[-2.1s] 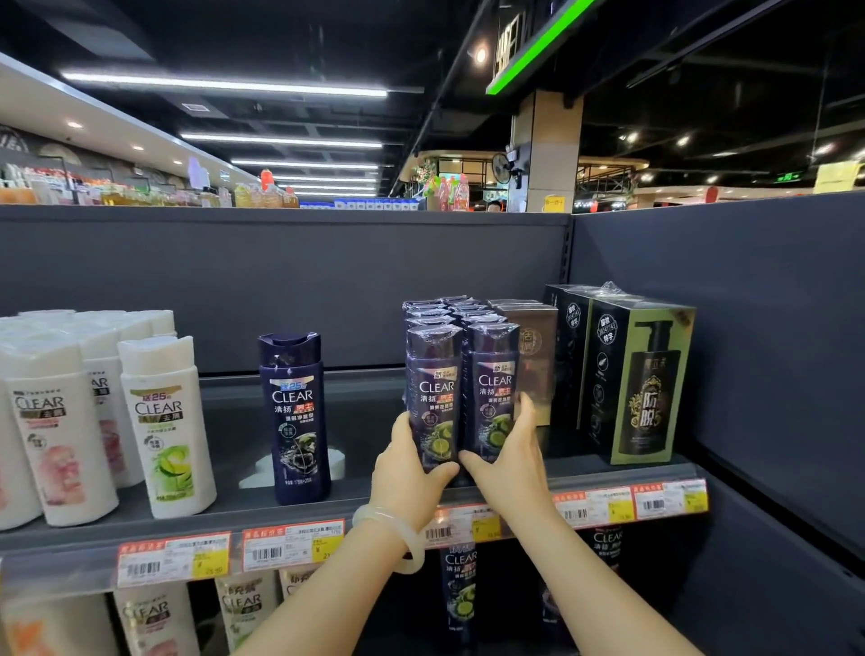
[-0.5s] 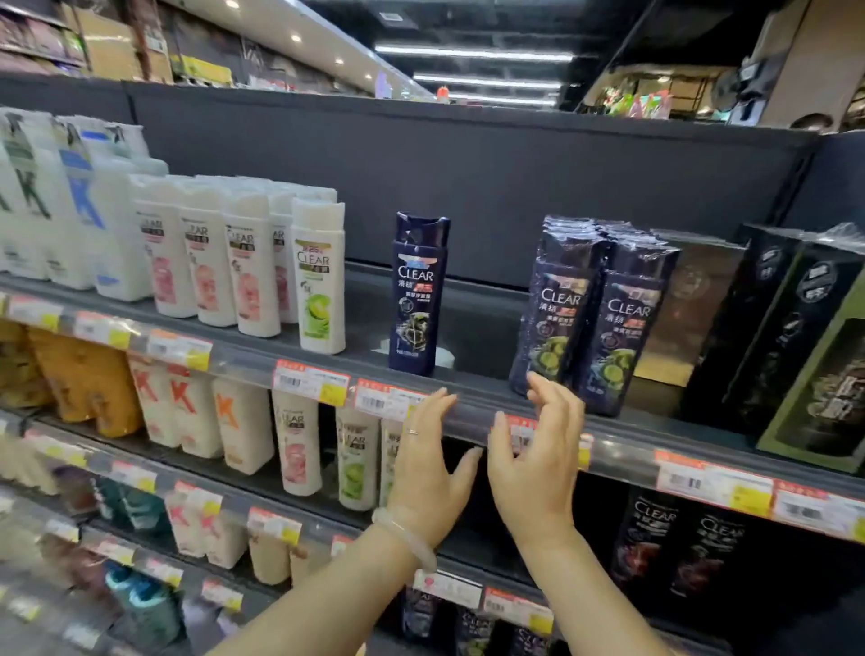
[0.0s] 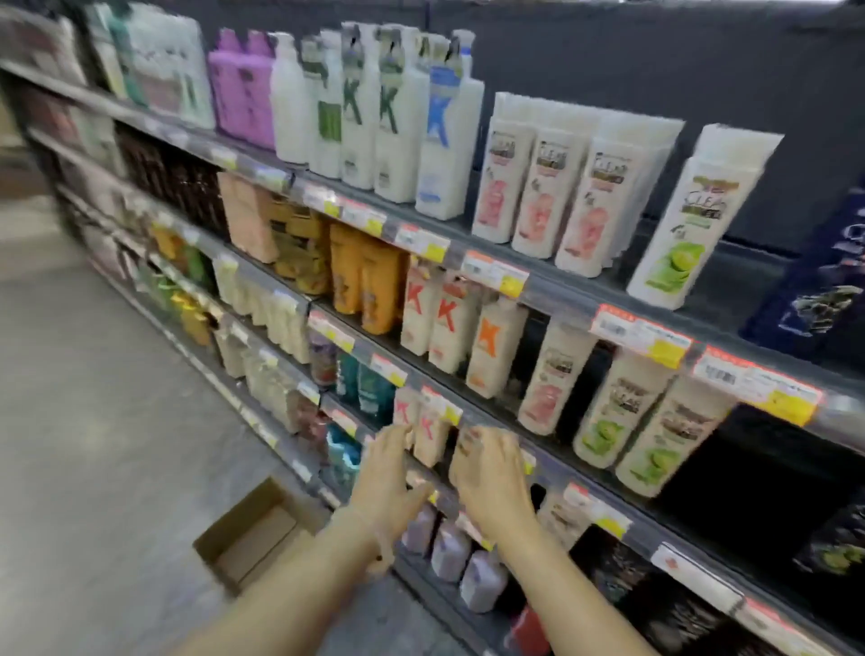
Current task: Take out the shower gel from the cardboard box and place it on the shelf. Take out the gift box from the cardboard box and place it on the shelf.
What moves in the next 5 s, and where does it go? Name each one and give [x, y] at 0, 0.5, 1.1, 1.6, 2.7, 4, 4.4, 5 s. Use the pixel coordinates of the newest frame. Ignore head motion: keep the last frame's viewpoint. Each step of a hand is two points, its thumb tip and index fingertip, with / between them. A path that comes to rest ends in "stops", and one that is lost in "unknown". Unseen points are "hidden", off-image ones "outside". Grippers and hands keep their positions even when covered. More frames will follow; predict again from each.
maroon and gold gift box: hidden hidden hidden [311, 561] [270, 549] hidden hidden hidden
left hand: [434, 472]/[414, 419] [236, 484]/[221, 448] [261, 525]/[258, 507] [299, 591]/[302, 565] [272, 572]/[257, 550] unknown
right hand: [459, 456]/[472, 422] [298, 489]/[319, 467] [299, 545]/[321, 539] [320, 566]/[330, 583] [279, 582]/[322, 572] unknown

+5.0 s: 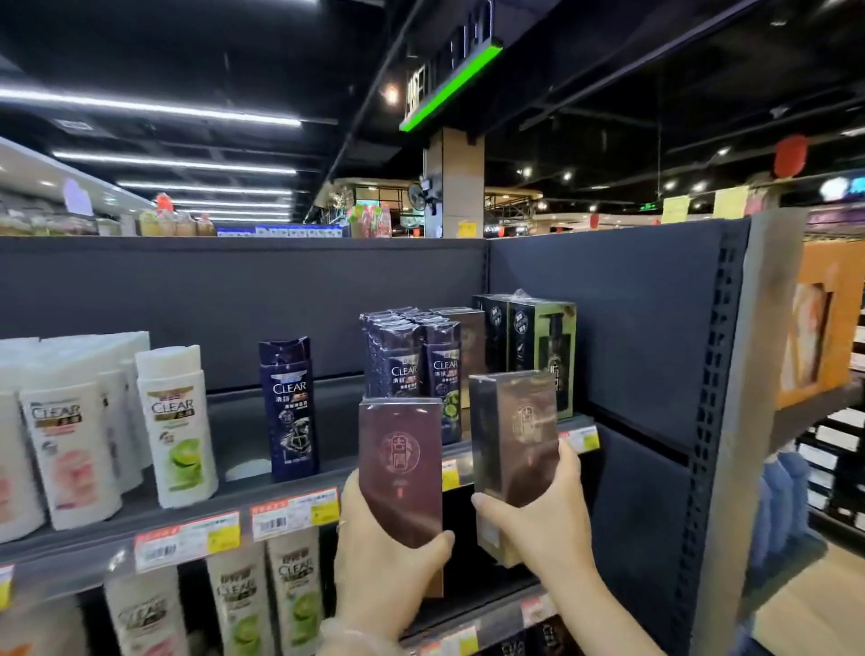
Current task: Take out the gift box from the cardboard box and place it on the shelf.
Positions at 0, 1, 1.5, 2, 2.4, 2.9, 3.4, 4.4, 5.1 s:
maroon and gold gift box: hidden [380, 390] [372, 391] [369, 395] [381, 398] [511, 370] [506, 353] [494, 374] [499, 371]
maroon and gold gift box: hidden [490, 370] [487, 370] [481, 367] [481, 366] [478, 316] stops

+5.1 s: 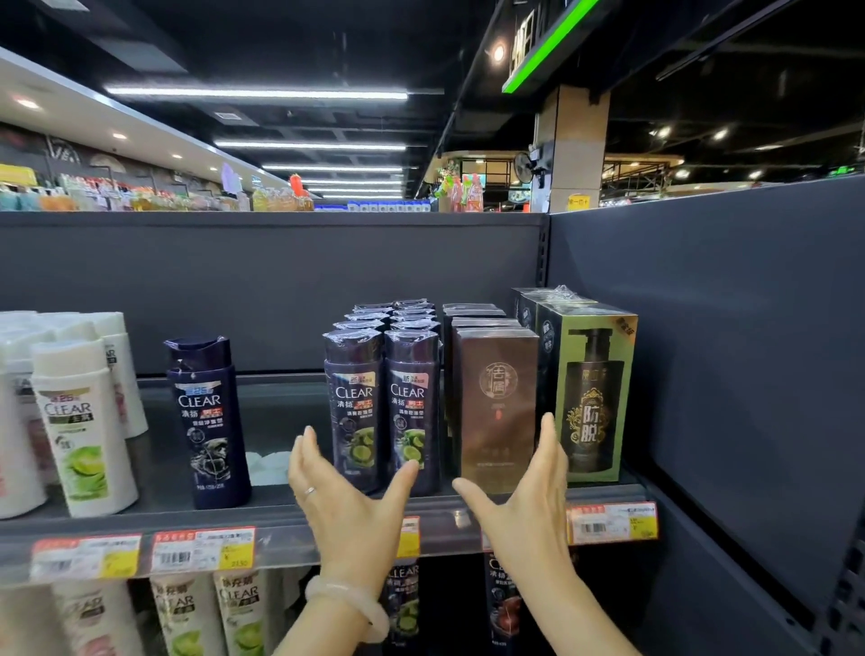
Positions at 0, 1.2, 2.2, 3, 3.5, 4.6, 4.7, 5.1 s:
left hand: [410, 461]/[311, 419] [378, 462]/[330, 412] [369, 476]/[333, 429] [266, 473]/[191, 432] [253, 475]/[189, 437] [23, 546]/outside outside [34, 468]/outside
right hand: [454, 476]/[546, 404] [393, 458]/[449, 398] [410, 460]/[447, 415] [453, 464]/[541, 418] [453, 465]/[539, 418] [107, 572]/[129, 493] [62, 534]/[119, 448] [54, 486]/[158, 413]

